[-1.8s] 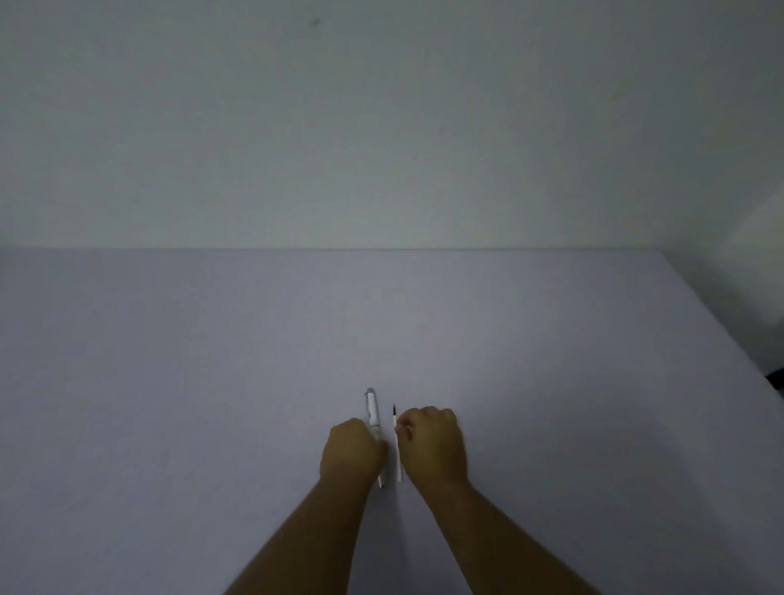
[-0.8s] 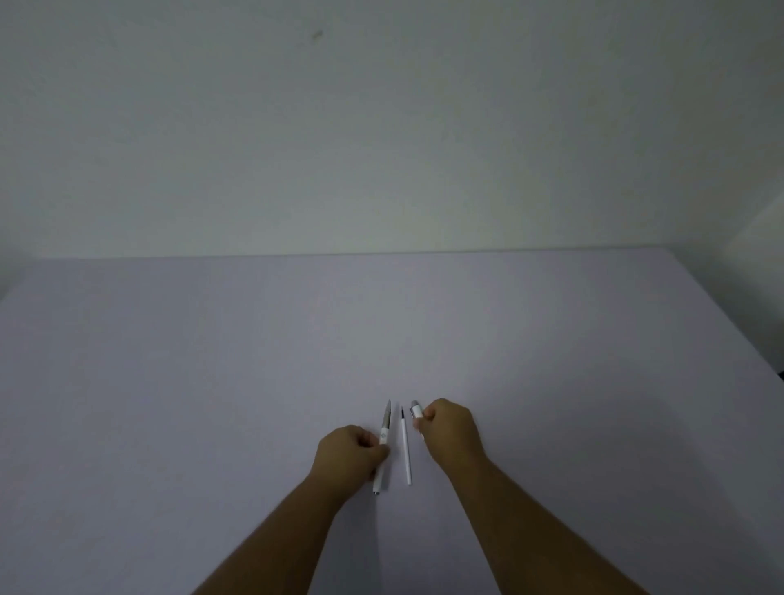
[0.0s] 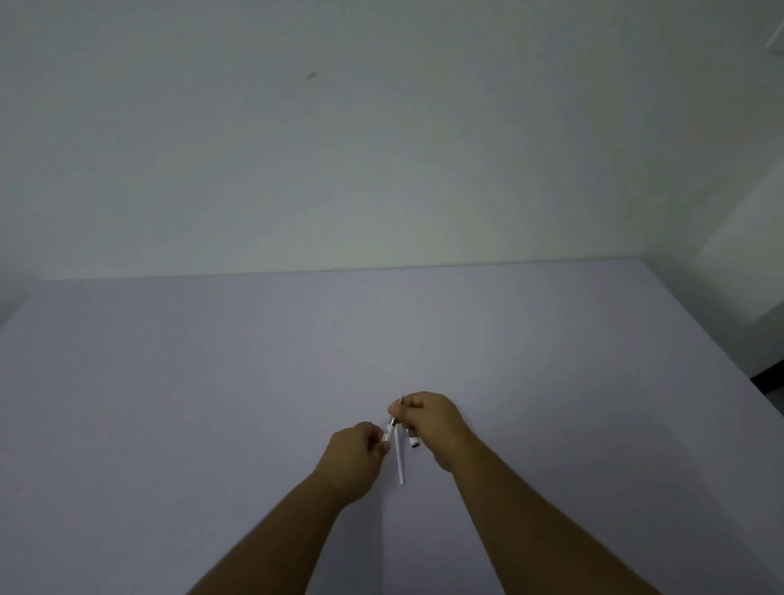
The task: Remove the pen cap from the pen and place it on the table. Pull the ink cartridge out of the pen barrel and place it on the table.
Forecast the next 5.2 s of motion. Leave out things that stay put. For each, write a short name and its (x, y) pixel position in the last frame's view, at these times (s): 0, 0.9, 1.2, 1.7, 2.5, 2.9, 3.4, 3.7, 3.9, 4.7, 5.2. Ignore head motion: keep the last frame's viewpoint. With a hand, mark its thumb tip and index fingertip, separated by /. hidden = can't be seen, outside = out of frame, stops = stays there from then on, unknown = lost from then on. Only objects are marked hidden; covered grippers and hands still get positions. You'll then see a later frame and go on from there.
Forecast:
white pen barrel: (379, 453) (381, 449) (381, 448) (382, 450) (381, 455) (382, 455) (383, 457) (381, 463) (381, 466) (386, 466) (394, 462)
silver pen tip section: (396, 412) (402, 411) (403, 410) (402, 415) (403, 417) (404, 415) (415, 386) (431, 411) (428, 438) (422, 436) (422, 434)
clear ink cartridge with dark tip: hidden hidden hidden hidden hidden hidden (402, 416) (394, 424) (392, 429) (397, 431) (406, 422)
left hand: (383, 435)/(382, 443) (385, 432)/(382, 440) (385, 431)/(381, 437) (386, 431)/(382, 436) (387, 436)/(382, 439) (387, 437)/(382, 442) (390, 437)/(397, 420) (387, 445)/(394, 433) (386, 448)/(393, 435) (390, 448)/(397, 435) (399, 442)/(403, 428)
right hand: (388, 406)/(390, 416) (391, 408)/(395, 417) (396, 409)/(397, 415) (395, 402)/(399, 415) (400, 410)/(395, 406) (396, 406)/(395, 414) (410, 381)/(413, 378) (430, 405)/(426, 407) (430, 431)/(426, 442) (426, 425)/(425, 429) (408, 406)/(405, 412)

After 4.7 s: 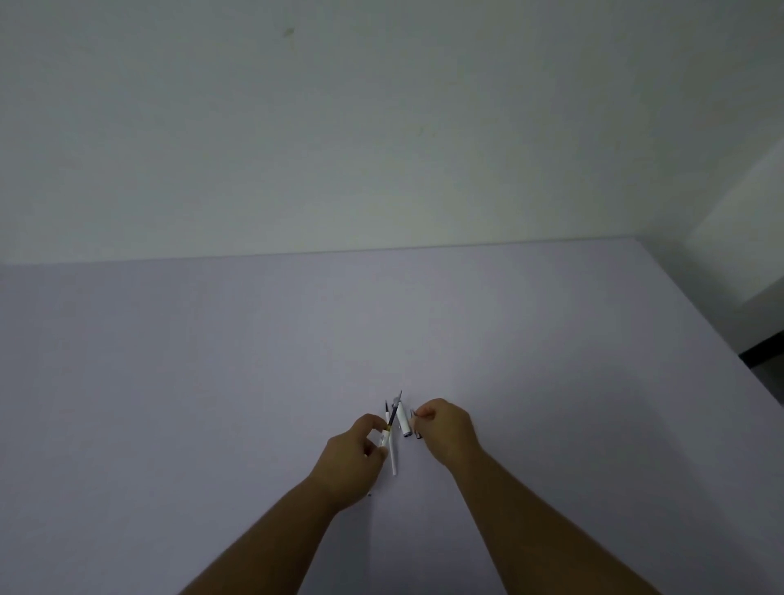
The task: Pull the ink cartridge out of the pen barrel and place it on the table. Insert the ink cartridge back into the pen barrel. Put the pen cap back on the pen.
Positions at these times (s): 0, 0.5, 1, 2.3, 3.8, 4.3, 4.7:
white pen barrel: (379, 459) (386, 454) (379, 456) (351, 458) (371, 452) stops
silver pen tip section: (415, 424) (415, 424) (415, 424) (415, 424) (415, 424) (418, 420) (409, 375)
clear ink cartridge with dark tip: (390, 424) (399, 415) (438, 434) (434, 443) stops
white ink cartridge: (391, 439) (391, 439) (391, 439) (387, 439) (380, 426) stops
left hand: (382, 438)/(390, 425) (392, 433)/(396, 418) (385, 435)/(386, 433) (357, 434)/(354, 434) (377, 434)/(378, 434) (375, 432)/(381, 411) (379, 431)/(385, 411)
right hand: (419, 413)/(418, 417) (400, 396)/(398, 402) (433, 412)/(440, 428) (395, 439)/(396, 433) (416, 387)/(417, 402) (422, 412)/(429, 426) (412, 376)/(404, 380)

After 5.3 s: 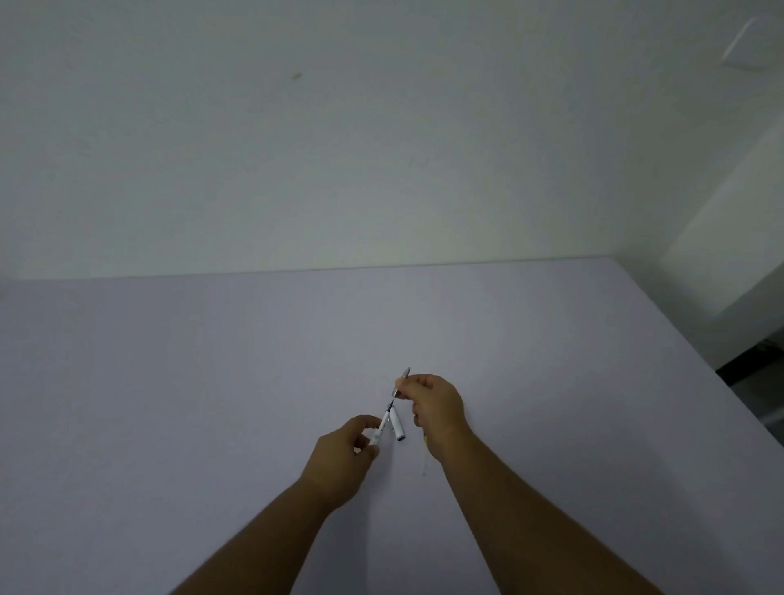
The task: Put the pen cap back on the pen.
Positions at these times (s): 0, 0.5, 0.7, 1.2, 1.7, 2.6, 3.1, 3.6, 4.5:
silver pen tip section: (402, 383) (379, 405) (384, 401) (383, 404) (387, 403) (389, 402) (396, 403) (393, 403) (370, 408)
left hand: (375, 436)/(381, 418) (371, 431)/(372, 424) (374, 427)/(375, 426) (375, 426)/(377, 426) (377, 428)/(380, 430) (382, 423)/(385, 427) (386, 426)/(388, 429) (383, 427)/(385, 428) (367, 434)/(369, 434)
right hand: (399, 379)/(398, 390) (371, 405)/(372, 407) (367, 399)/(384, 411) (369, 392)/(384, 407) (377, 390)/(376, 399) (379, 385)/(380, 399) (375, 390)/(391, 407) (383, 397)/(384, 403) (392, 403)/(403, 410)

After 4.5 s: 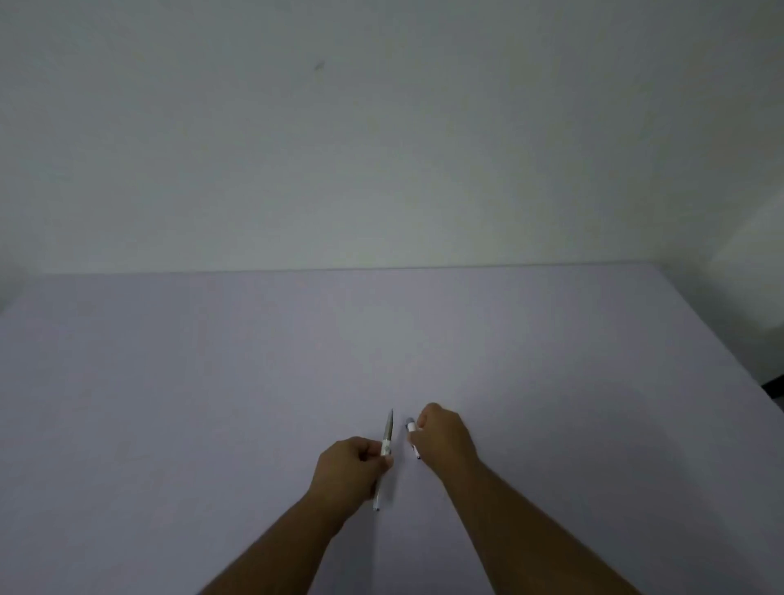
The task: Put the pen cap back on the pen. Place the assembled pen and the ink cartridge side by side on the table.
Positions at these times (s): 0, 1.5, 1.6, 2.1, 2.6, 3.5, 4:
white pen cap with clip: (414, 438) (398, 419) (398, 420) (381, 426) stops
clear ink cartridge with dark tip: hidden hidden hidden (440, 460) (410, 460) stops
right hand: (412, 418)/(423, 425) (391, 416)/(392, 420) (390, 415)/(393, 421) (444, 450)/(446, 448) (414, 449)/(412, 447) stops

